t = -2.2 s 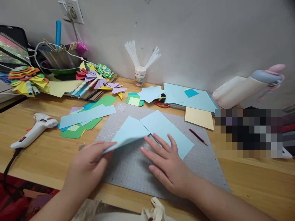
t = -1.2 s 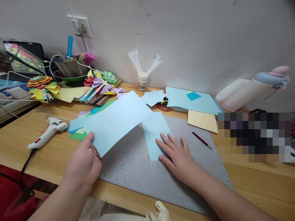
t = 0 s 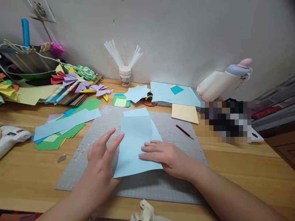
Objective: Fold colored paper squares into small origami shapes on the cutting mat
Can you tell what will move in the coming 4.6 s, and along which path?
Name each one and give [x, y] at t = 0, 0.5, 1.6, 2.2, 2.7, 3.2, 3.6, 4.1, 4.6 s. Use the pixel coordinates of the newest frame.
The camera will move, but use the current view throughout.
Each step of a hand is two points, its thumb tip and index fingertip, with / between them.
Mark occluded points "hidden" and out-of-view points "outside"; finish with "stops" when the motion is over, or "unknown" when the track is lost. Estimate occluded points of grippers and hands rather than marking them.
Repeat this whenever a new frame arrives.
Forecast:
light blue paper sheet: [137, 146] [141, 143] [137, 137] stops
left hand: [121, 161]/[123, 137] [136, 136]/[135, 140] [133, 152]/[152, 147] [131, 154]/[152, 149] [132, 156]/[152, 150] [132, 156]/[151, 152] [130, 158]/[152, 152] [130, 158]/[152, 152] [133, 158]/[152, 152]
right hand: [160, 156]/[139, 157] [160, 141]/[155, 123] [159, 137]/[149, 129] [161, 137]/[150, 130] [162, 136]/[151, 128] [156, 134]/[149, 127] stops

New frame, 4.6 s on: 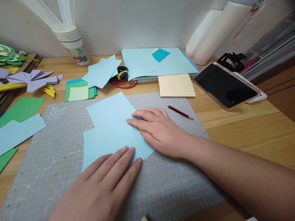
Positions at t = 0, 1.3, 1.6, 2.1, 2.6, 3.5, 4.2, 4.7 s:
left hand: [113, 184]/[141, 163] [117, 175]/[137, 158] [129, 167]/[134, 161] [126, 167]/[138, 149] [128, 170]/[138, 149] [125, 169]/[138, 149] [131, 166]/[137, 144] [131, 169]/[137, 149]
right hand: [142, 129]/[128, 123] [142, 129]/[128, 122] [142, 129]/[129, 121] [143, 130]/[126, 123] [143, 130]/[126, 123] [143, 130]/[126, 123] [143, 129]/[128, 120] [144, 133]/[127, 130]

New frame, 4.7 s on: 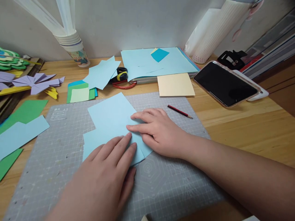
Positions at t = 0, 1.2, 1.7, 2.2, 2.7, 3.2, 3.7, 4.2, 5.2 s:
light blue paper sheet: [112, 147] [112, 147] [111, 150] [111, 151] [115, 152] [115, 152] [109, 155] stops
left hand: [131, 167]/[136, 148] [115, 183]/[140, 165] [129, 179]/[143, 165] [115, 190]/[120, 185] [74, 219]/[88, 213] [96, 181]/[116, 168] [97, 183]/[109, 164] [96, 181]/[110, 159] [82, 210]/[107, 191]
right hand: [144, 132]/[127, 130] [144, 131]/[127, 130] [145, 132]/[127, 129] [145, 132]/[127, 130] [146, 133]/[128, 131] [141, 144]/[126, 138] [121, 197]/[116, 191] [149, 175]/[140, 172] [150, 176]/[142, 173]

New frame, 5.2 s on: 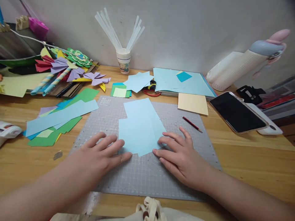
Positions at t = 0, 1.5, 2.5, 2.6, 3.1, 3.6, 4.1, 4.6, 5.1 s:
light blue paper sheet: [137, 136] [138, 142] [146, 141] [146, 144] [144, 148] [144, 148] [134, 141] [135, 163] [142, 155]
left hand: [114, 162]/[131, 157] [127, 127]/[128, 123] [132, 124]/[136, 126] [129, 121]/[134, 124] [137, 138]/[140, 126] [140, 143]/[138, 148] [132, 121]/[127, 126] [138, 138]/[137, 140] [133, 135]/[129, 142]
right hand: [162, 158]/[155, 156] [173, 146]/[146, 135] [156, 127]/[153, 128] [157, 127]/[155, 130] [160, 125]/[154, 127] [150, 143]/[149, 148] [170, 115]/[170, 124] [142, 142]/[147, 146] [152, 133]/[156, 138]

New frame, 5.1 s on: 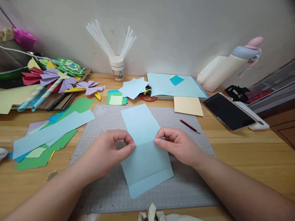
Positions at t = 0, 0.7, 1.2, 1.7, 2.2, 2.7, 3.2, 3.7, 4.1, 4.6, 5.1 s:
light blue paper sheet: [147, 166] [156, 150] [139, 147] [141, 135] [148, 145] [147, 151] [145, 153] [143, 153] [125, 155] [123, 153] [121, 149]
light blue paper square: hidden hidden hidden hidden hidden hidden hidden hidden [167, 161] [193, 106] [138, 73]
left hand: [135, 145]/[131, 153] [150, 168]/[159, 145] [117, 125]/[112, 114] [120, 131]/[125, 118] [128, 138]/[132, 131] [131, 141]/[136, 134] [130, 143]/[136, 132] [132, 140]/[133, 126] [132, 141]/[134, 126] [127, 143]/[122, 132] [118, 131]/[119, 133]
right hand: [154, 141]/[158, 146] [158, 128]/[160, 132] [162, 133]/[159, 118] [160, 130]/[159, 116] [161, 130]/[155, 121] [163, 128]/[162, 126] [166, 133]/[165, 130] [172, 147]/[170, 135] [179, 152]/[177, 141] [196, 112]/[192, 106] [151, 74]/[148, 72]

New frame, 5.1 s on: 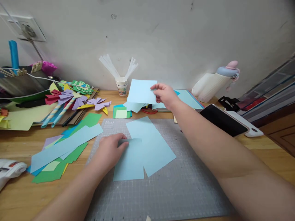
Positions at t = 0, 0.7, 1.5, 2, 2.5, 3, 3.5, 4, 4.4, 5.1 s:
light blue paper sheet: [129, 160] [138, 144] [136, 104] stops
light blue paper sheet: [152, 144] [152, 144] [149, 143] [149, 148] [152, 125] [138, 123] [148, 145] [147, 148] [149, 150] [151, 146]
light blue paper square: [142, 91] [136, 103] hidden hidden hidden hidden hidden hidden hidden hidden
left hand: [126, 142]/[127, 144] [125, 131]/[125, 129] [139, 151]/[144, 147] [139, 153]/[145, 149] [144, 156]/[150, 133] [127, 137]/[133, 134] [150, 161]/[146, 148] [141, 154]/[134, 158] [141, 152]/[144, 143] [141, 148]/[145, 144]
right hand: [153, 91]/[149, 90] [146, 141]/[144, 133] [158, 113]/[158, 112] [156, 128]/[156, 125] [160, 122]/[163, 111] [144, 171]/[144, 129] [167, 154]/[159, 158] [157, 166]/[145, 155] [160, 168]/[148, 169] [159, 179]/[147, 166]

